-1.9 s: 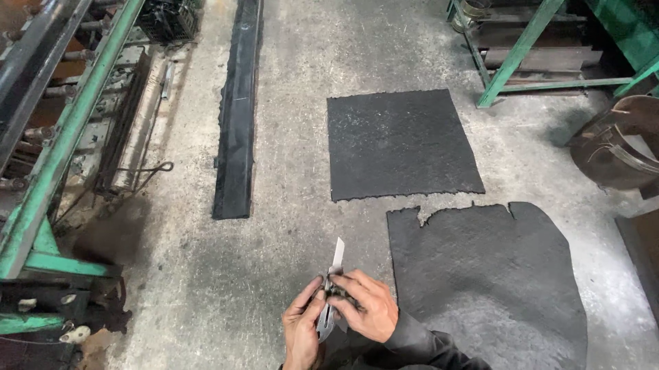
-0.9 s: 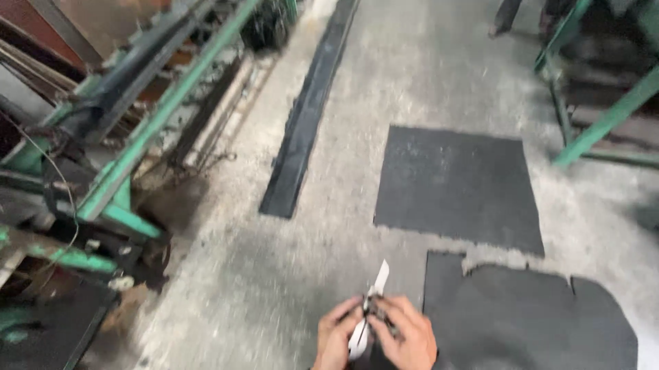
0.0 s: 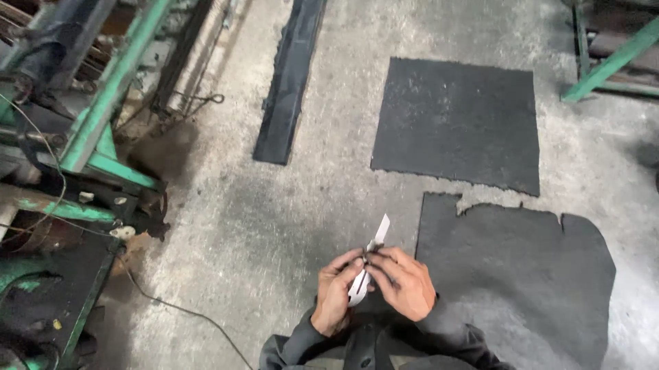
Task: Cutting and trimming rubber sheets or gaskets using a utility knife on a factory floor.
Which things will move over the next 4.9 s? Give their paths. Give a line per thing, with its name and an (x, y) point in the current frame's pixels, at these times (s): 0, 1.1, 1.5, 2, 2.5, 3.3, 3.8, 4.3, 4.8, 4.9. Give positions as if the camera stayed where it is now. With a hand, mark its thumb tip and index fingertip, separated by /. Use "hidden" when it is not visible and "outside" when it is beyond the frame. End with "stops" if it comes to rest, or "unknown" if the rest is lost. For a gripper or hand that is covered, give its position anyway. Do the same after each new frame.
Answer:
left hand: (358, 264)/(365, 256) (362, 261)/(367, 249) (359, 253)/(368, 247) (348, 254)/(358, 253) (358, 263)/(368, 257) (360, 271)/(367, 267) (363, 271)/(372, 268) (363, 265)/(373, 263) (356, 265)/(366, 260) (357, 265)/(366, 261)
right hand: (370, 277)/(369, 260) (377, 269)/(377, 256) (375, 263)/(375, 249) (363, 269)/(364, 257) (374, 270)/(376, 256) (372, 279)/(376, 265) (374, 278)/(376, 266) (375, 265)/(378, 254) (372, 273)/(378, 257) (372, 275)/(374, 259)

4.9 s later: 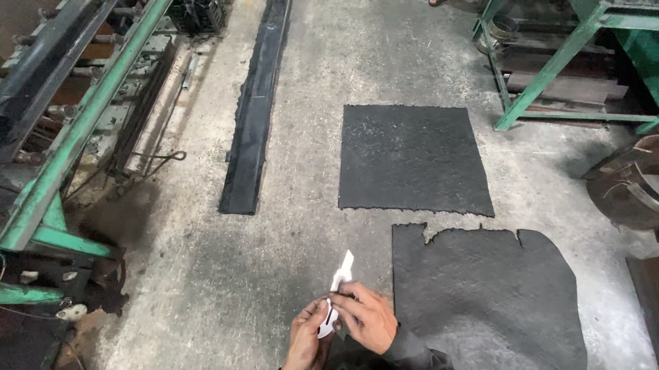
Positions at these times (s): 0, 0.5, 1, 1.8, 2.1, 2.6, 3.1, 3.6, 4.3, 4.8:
silver utility knife: (335, 293) (339, 294) (348, 297) (368, 301) (356, 284) (340, 232) (323, 196) (301, 188) (272, 171) (256, 155)
left hand: (323, 303)/(332, 298) (327, 303)/(336, 298) (334, 306)/(342, 301) (351, 304)/(361, 305) (350, 284)/(356, 287) (340, 237)/(347, 240) (322, 201)/(329, 202) (304, 192)/(308, 194) (283, 176)/(286, 172) (261, 156)/(263, 155)
right hand: (335, 310)/(335, 293) (337, 308)/(337, 296) (346, 307)/(350, 296) (357, 317)/(356, 307) (345, 294)/(342, 284) (327, 232)/(327, 228) (312, 197)/(312, 195) (292, 197)/(291, 190) (263, 172)/(256, 172) (256, 150)/(247, 153)

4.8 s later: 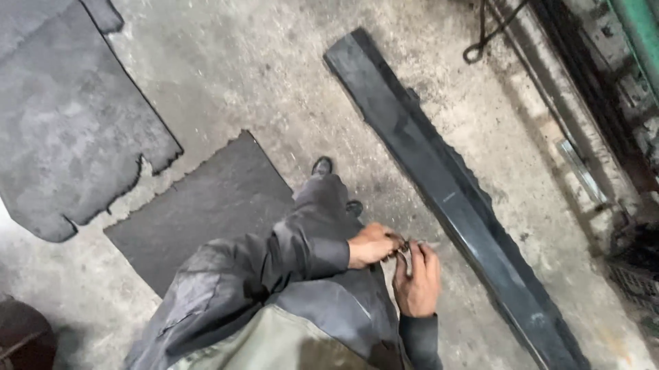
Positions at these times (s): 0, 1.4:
left hand: (403, 247)/(404, 250) (402, 228)/(403, 227)
right hand: (404, 255)/(412, 243) (407, 254)/(441, 239)

